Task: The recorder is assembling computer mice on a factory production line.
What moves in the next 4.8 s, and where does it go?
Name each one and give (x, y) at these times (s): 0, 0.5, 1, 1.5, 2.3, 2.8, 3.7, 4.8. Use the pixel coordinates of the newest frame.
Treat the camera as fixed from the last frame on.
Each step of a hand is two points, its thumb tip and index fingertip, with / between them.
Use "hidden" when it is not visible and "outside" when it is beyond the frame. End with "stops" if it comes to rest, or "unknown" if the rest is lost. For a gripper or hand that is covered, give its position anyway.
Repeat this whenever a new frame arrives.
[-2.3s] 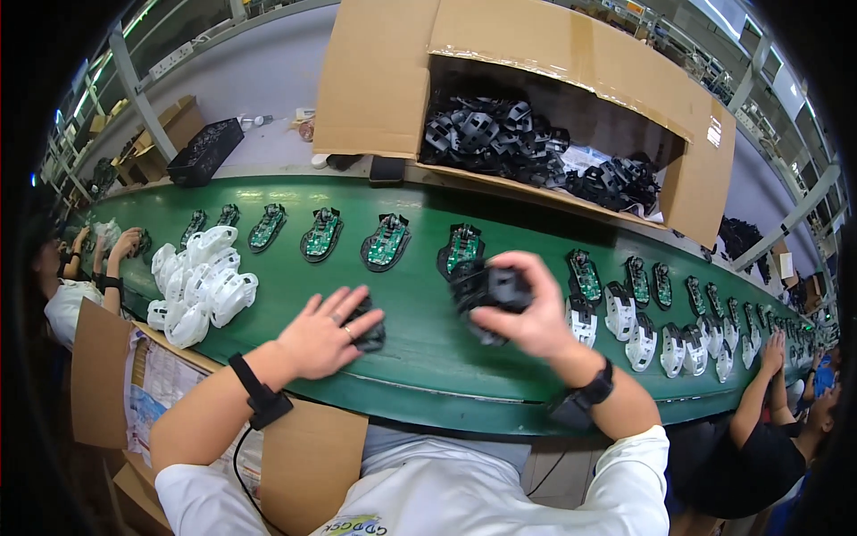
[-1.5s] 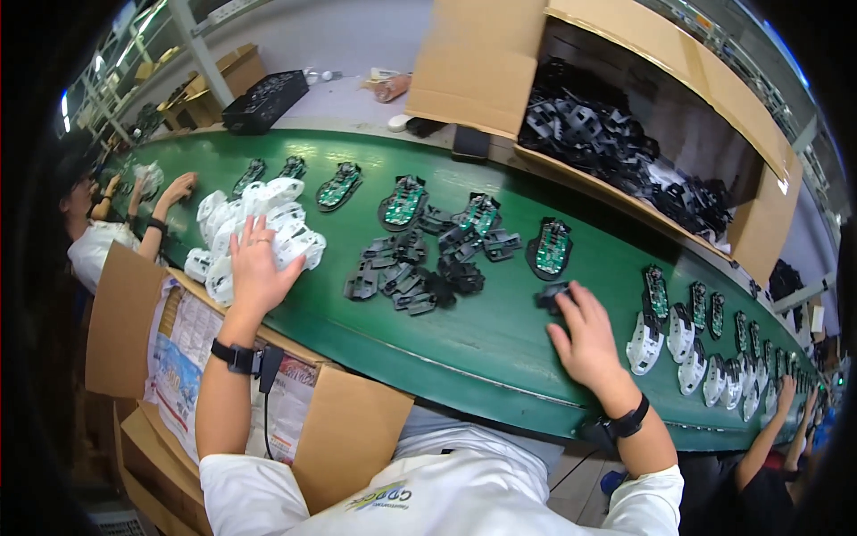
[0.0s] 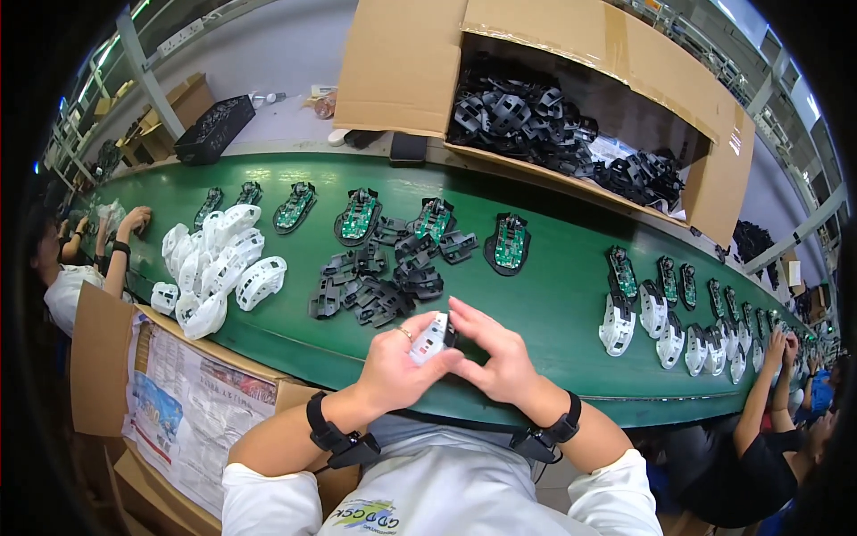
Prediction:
white mouse shell: (428, 340) (427, 360) (410, 342) (371, 423) (373, 383) (433, 318) (595, 282) (595, 282)
black mouse button piece: (451, 331) (444, 338) (438, 327) (409, 393) (410, 357) (458, 345) (604, 265) (604, 265)
white mouse shell: hidden hidden hidden hidden hidden hidden (258, 237) (402, 245)
black mouse button piece: hidden hidden hidden hidden hidden hidden (477, 213) (438, 208)
left hand: (454, 350)/(438, 312) (433, 327)/(426, 331) (186, 371)/(179, 372) outside (233, 499)/(234, 485) (262, 517)/(261, 491) (272, 262)/(270, 220) (417, 241)/(411, 214)
right hand: (449, 364)/(454, 305) (437, 363)/(440, 332) (424, 348)/(419, 337) (357, 461)/(351, 442) (353, 405)/(353, 392) (410, 382)/(392, 373) (482, 234)/(482, 199) (428, 259)/(442, 201)

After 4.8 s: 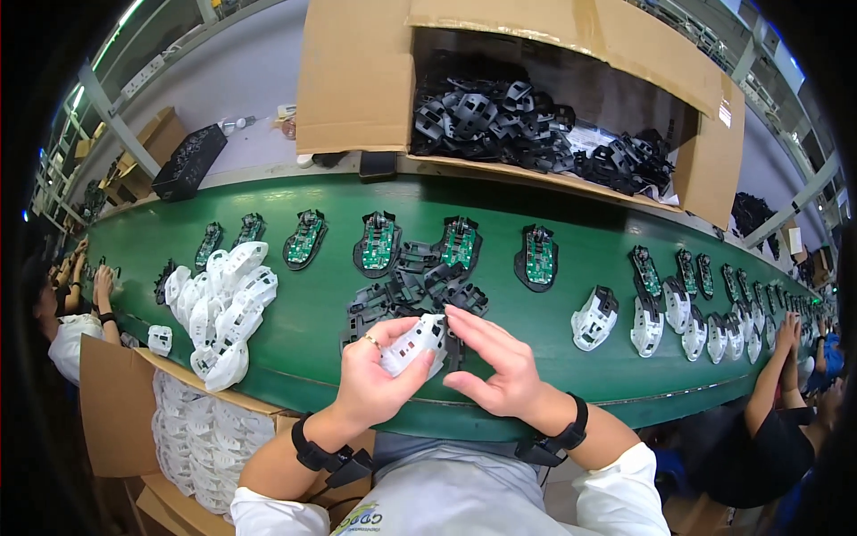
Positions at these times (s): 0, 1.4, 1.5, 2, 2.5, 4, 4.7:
bunch of black plastic parts: (412, 295) (412, 295) (412, 295) (408, 310) (324, 315) stops
white mouse shell: (414, 346) (556, 337) (566, 336) stops
black mouse button piece: (453, 342) (558, 310) stops
white mouse shell: hidden (226, 346) (229, 342) (462, 397) (342, 334) (399, 380) (377, 380)
black mouse button piece: hidden hidden (464, 329) (460, 324) (465, 334) (394, 371) (361, 377)
left hand: (432, 360)/(420, 324) (254, 330)/(227, 308) (258, 330)/(231, 306) (462, 424)/(460, 383) (361, 349)/(332, 321) (408, 388)/(398, 361) (379, 360)/(372, 367)
right hand: (446, 381)/(454, 317) (507, 317)/(512, 292) (472, 332)/(472, 310) (461, 335)/(460, 319) (472, 329)/(476, 306) (402, 398)/(395, 349) (390, 388)/(384, 372)

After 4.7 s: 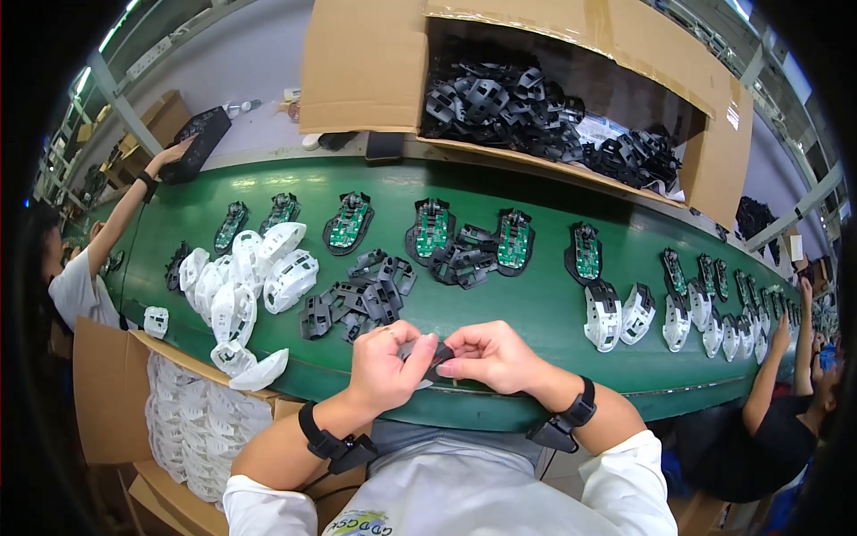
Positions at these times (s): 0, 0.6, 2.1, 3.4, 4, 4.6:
bunch of black plastic parts: (359, 297) (359, 297) (359, 297) (359, 297) (339, 298) (299, 307)
white mouse shell: (420, 364) (602, 332) stops
black mouse button piece: (441, 355) (604, 303) stops
white mouse shell: (261, 371) (253, 351) (382, 337) (504, 316) (558, 312) (558, 312)
black mouse button piece: hidden (455, 261) (421, 330) (524, 292) (576, 288) (576, 288)
white mouse shell: hidden hidden (290, 331) (289, 328) (265, 340) (256, 338)
left hand: (434, 341)/(423, 348) (268, 367)/(256, 332) (390, 361)/(384, 332) (317, 343)/(296, 296) (269, 355)/(265, 313) (267, 356)/(248, 315)
right hand: (444, 371)/(435, 355) (458, 287)/(458, 256) (416, 363)/(420, 306) (535, 294)/(542, 289) (364, 373)/(377, 284) (356, 339)/(346, 286)

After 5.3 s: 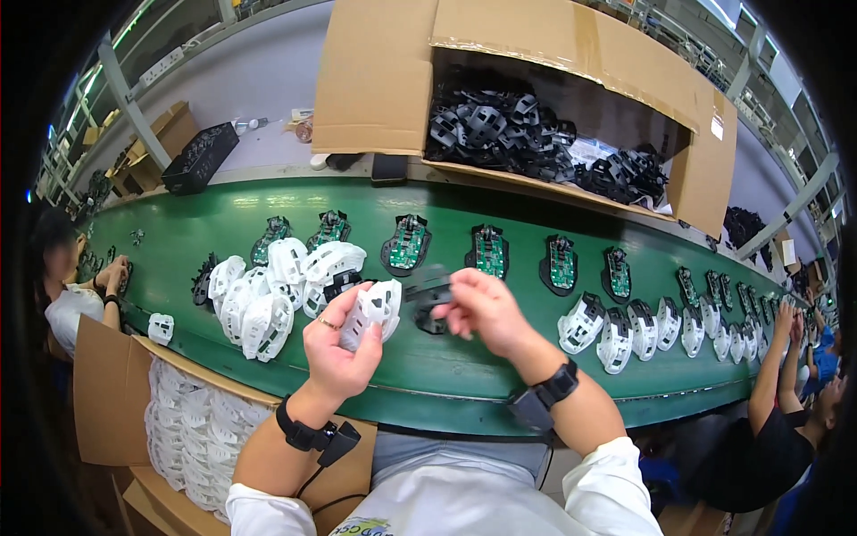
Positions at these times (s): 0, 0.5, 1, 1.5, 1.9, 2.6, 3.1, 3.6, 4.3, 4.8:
white mouse shell: (372, 314) (419, 347) (411, 362) (417, 361) (458, 355) (540, 329) stops
black mouse button piece: (428, 288) (493, 322) (433, 352) (441, 358) (472, 334) (551, 305) stops
white mouse shell: hidden hidden hidden hidden (330, 262) (378, 278) (406, 352) (386, 339) (354, 341) (351, 343)
black mouse button piece: (431, 319) (431, 319) (431, 319) (431, 319) (431, 319) (470, 314) (465, 323) (444, 301) (373, 331) (375, 335)
left hand: (378, 324)/(370, 285) (423, 349)/(417, 312) (436, 369)/(415, 333) (424, 352)/(413, 337) (400, 331)/(387, 334) (359, 274)/(389, 245) (422, 358)/(417, 301) (405, 376)/(383, 307) (361, 342)/(362, 311) (365, 351)/(349, 312)
right hand: (456, 285)/(448, 292) (482, 336)/(488, 295) (431, 383)/(430, 319) (428, 371)/(427, 336) (479, 331)/(479, 326) (467, 339)/(468, 327) (453, 343)/(455, 305) (440, 324)/(440, 283) (371, 374)/(361, 325) (357, 362)/(360, 324)

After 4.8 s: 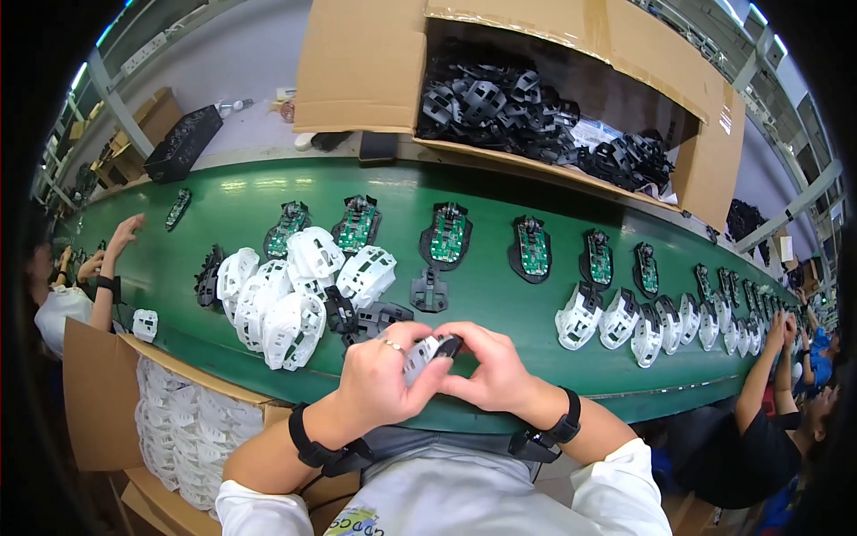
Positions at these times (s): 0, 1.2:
bunch of black plastic parts: (364, 319) (317, 351)
white mouse shell: (423, 358) (547, 330)
black mouse button piece: (449, 346) (553, 299)
pile of white mouse shells: (296, 292) (251, 276)
left hand: (449, 369)/(425, 323) (291, 284)/(271, 231)
right hand: (434, 380)/(436, 336) (324, 397)/(320, 321)

